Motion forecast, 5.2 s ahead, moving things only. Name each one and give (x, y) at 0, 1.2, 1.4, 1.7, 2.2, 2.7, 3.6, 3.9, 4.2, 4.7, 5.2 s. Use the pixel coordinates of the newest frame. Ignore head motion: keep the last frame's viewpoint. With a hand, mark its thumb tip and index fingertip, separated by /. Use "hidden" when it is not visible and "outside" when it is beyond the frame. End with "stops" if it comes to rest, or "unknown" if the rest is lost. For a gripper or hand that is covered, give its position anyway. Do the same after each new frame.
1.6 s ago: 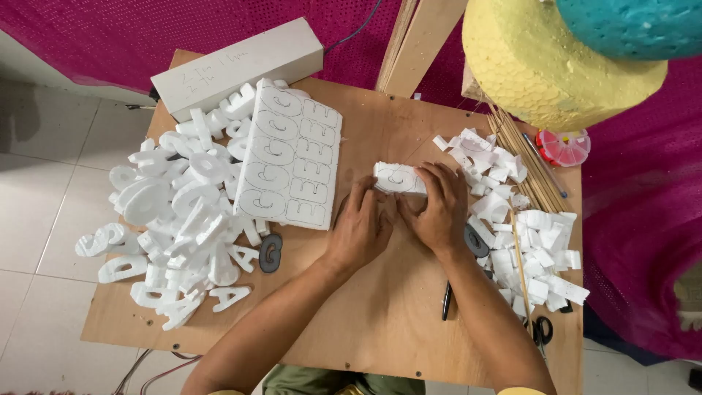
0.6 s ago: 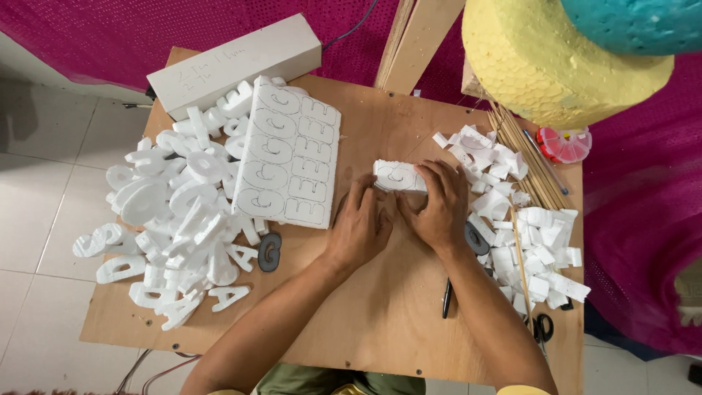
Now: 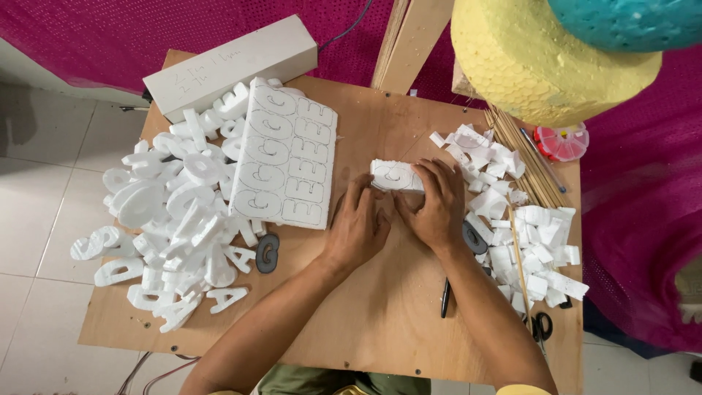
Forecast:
left hand: (378, 213)/(380, 199) (377, 214)/(379, 197) (378, 213)/(380, 196) (378, 214)/(380, 193) (378, 214)/(380, 190) (377, 214)/(379, 190) stops

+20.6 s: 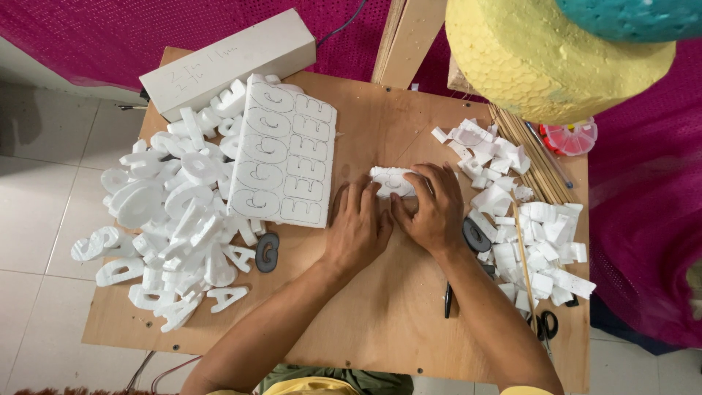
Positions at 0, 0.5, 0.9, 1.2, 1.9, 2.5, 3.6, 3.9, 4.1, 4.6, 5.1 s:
small white foam block with traced letters: (397, 182) (399, 182) (400, 182) (401, 183) (403, 182) (405, 180) (408, 178) (409, 177) (409, 177) (414, 174) (482, 178)
left hand: (383, 213)/(379, 186) (378, 211)/(370, 178) (378, 210)/(370, 178) (378, 211)/(370, 178) (377, 211)/(371, 177) (376, 211)/(371, 178) (376, 214)/(371, 179) (376, 214)/(371, 180) (377, 216)/(372, 181) (377, 218)/(375, 182) (390, 267)/(407, 262)
right hand: (393, 193)/(405, 175) (394, 194)/(406, 177) (394, 192)/(407, 176) (396, 192)/(409, 176) (398, 192)/(410, 175) (401, 191)/(413, 174) (405, 189)/(416, 170) (405, 186)/(417, 169) (407, 184)/(418, 169) (408, 192)/(422, 168) (467, 191)/(518, 175)

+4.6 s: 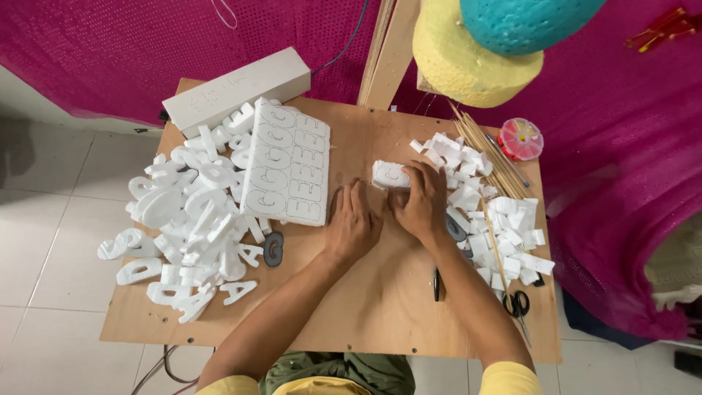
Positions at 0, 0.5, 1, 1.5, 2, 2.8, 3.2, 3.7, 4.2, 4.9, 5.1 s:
small white foam block with traced letters: (395, 176) (449, 172) (394, 248) (377, 252) (385, 260) (391, 262) (381, 268) (369, 276) (367, 258) (389, 229) (388, 229)
left hand: (367, 213)/(363, 181) (379, 246)/(393, 239) (378, 275)/(379, 248) (371, 283)/(367, 253) (372, 295)/(374, 263) (379, 295)/(376, 262) (372, 300)/(369, 270) (357, 309)/(356, 276) (357, 300)/(353, 263) (364, 258)/(371, 220) (362, 257)/(368, 224)
right hand: (391, 191)/(402, 170) (438, 183)/(476, 168) (387, 256)/(424, 225) (388, 257)/(395, 225) (396, 260)/(404, 230) outside outside (417, 380)/(420, 368) (405, 373)/(403, 365) (416, 224)/(423, 180) (414, 224)/(415, 191)

